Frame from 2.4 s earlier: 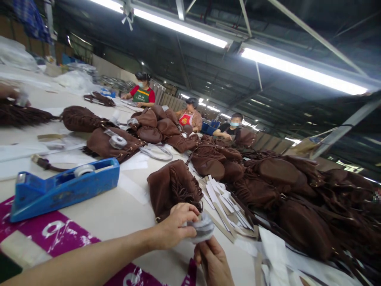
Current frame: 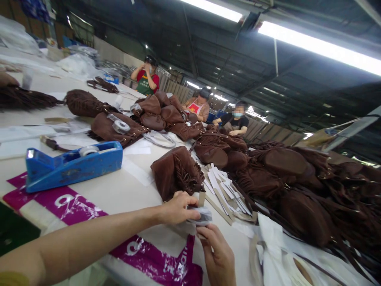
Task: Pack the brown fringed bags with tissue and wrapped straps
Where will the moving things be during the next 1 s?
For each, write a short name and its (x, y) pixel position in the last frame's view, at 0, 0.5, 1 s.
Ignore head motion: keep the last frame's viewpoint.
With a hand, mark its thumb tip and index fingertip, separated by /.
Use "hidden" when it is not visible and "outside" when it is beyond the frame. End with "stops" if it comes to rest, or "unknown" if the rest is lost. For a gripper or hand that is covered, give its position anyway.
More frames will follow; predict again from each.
coiled tissue-wrapped strap: (202, 216) (195, 215) (196, 222)
tan cardboard strip: (202, 199) (202, 208) (203, 213)
left hand: (198, 215)/(195, 215) (198, 218)/(193, 218) (200, 227)/(195, 223)
right hand: (198, 240)/(195, 233) (202, 221)/(201, 222) (203, 217)/(204, 221)

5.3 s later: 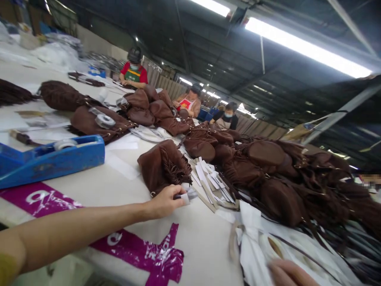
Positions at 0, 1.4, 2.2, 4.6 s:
brown fringed bag: (164, 165) (164, 165) (164, 165) (157, 147)
coiled tissue-wrapped strap: (187, 195) (187, 202) (188, 203) hidden
left hand: (186, 204)/(186, 203) (185, 202)/(185, 206) (186, 205)/(188, 207) (158, 115)/(163, 118)
right hand: (228, 247)/(224, 247) (183, 210)/(186, 208) (184, 209)/(184, 212) (203, 199)/(198, 193)

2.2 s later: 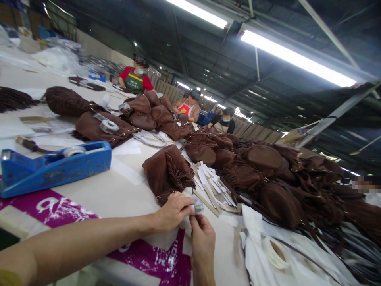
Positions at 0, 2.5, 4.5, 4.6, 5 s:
brown fringed bag: (168, 172) (164, 153) (166, 171) stops
coiled tissue-wrapped strap: (196, 207) hidden (132, 155) stops
translucent white tissue sleeve: hidden hidden (255, 246) (253, 243) (247, 233)
left hand: (193, 209)/(195, 210) (165, 121)/(169, 124) (228, 239)/(239, 251) unknown
right hand: (191, 213)/(191, 215) (208, 202)/(203, 197) outside/(273, 278) outside/(272, 285) outside

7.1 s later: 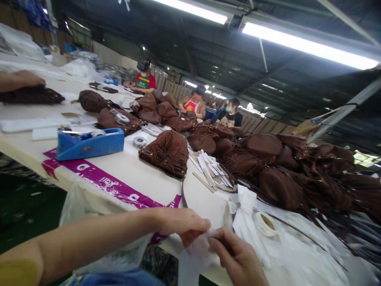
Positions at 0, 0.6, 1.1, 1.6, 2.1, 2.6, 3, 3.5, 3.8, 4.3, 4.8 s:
translucent white tissue sleeve: (194, 258) (146, 232) (125, 232) (129, 237) (138, 238) (144, 235) (141, 242) (141, 261) (142, 259) (145, 264) (145, 269)
short brown strap with gold buckle: (185, 203) (185, 222) (168, 206) (175, 201) (175, 205) (173, 207) (181, 200) (180, 199) (181, 201) (182, 205) (178, 206)
left hand: (217, 232)/(210, 246) (140, 222)/(137, 218) (127, 211)/(129, 215) (132, 216)/(126, 215) (142, 213)/(131, 220) (148, 214)/(153, 209) (146, 216)/(146, 222) (151, 232)/(148, 239) (152, 228)/(149, 235) (155, 233)/(151, 241) (155, 237)/(150, 245)
right hand: (206, 236)/(209, 247) (173, 226)/(181, 227) (163, 200)/(159, 201) (162, 204)/(167, 198) (158, 205)/(164, 204) (152, 209)/(161, 210) (174, 197)/(174, 192) (169, 200)/(173, 191) (170, 201)/(174, 193) (166, 208)/(176, 193) (161, 210)/(172, 195)

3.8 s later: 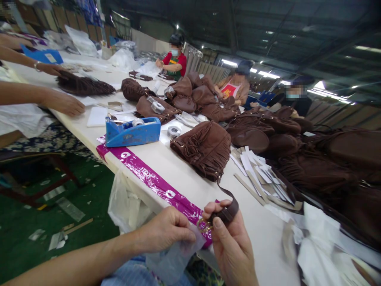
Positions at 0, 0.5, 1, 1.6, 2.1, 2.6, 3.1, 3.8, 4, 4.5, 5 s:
translucent white tissue sleeve: (176, 256) (182, 263) (180, 269) (179, 268) (178, 262) (182, 269) (188, 270) (185, 263) stops
short brown strap with gold buckle: (226, 212) (227, 217) (222, 218) (220, 216) (217, 217) (213, 222) (214, 223) (217, 220) (216, 219) (214, 220) (214, 224)
left hand: (193, 240)/(189, 248) (197, 248)/(192, 257) (197, 253)/(191, 260) (195, 251)/(191, 260) (195, 242)/(187, 250) (195, 251)/(192, 263) (203, 259)/(207, 263) (202, 241)/(195, 235) (203, 237)/(191, 235) (202, 231)/(191, 232) (206, 237)/(195, 238)
right hand: (219, 217)/(221, 205) (212, 223)/(223, 203) (206, 224)/(217, 205) (205, 222)/(216, 204) (203, 225)/(209, 211) (214, 221)/(203, 212) (210, 224)/(201, 218) (206, 226)/(198, 215) (203, 226)/(196, 215) (198, 226)/(193, 214) (212, 252)/(208, 243)

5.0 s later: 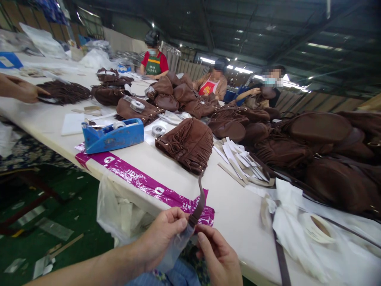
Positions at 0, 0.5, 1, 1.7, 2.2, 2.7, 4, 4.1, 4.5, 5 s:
translucent white tissue sleeve: (176, 248) (178, 246) (189, 243) (189, 224) (203, 226) (219, 235) (201, 227) (201, 229) stops
short brown strap with gold buckle: (198, 209) (199, 209) (205, 202) (204, 191) (210, 192) (218, 198) (210, 189) (210, 190) (212, 194) (214, 197)
left hand: (192, 222)/(183, 226) (200, 217)/(199, 212) (202, 214)/(199, 218) (208, 205)/(199, 199) (217, 202)/(209, 198) (220, 206)/(217, 207) (204, 208)/(206, 207) (202, 207)/(204, 209) (206, 206)/(203, 213) (202, 205)/(204, 210)
right hand: (200, 235)/(197, 229) (200, 234)/(197, 243) (207, 224)/(205, 232) (207, 210)/(207, 219) (212, 203)/(210, 206) (227, 214)/(231, 205) (213, 196)/(216, 187) (212, 196)/(214, 188) (213, 200)/(215, 187) (215, 203)/(215, 186)

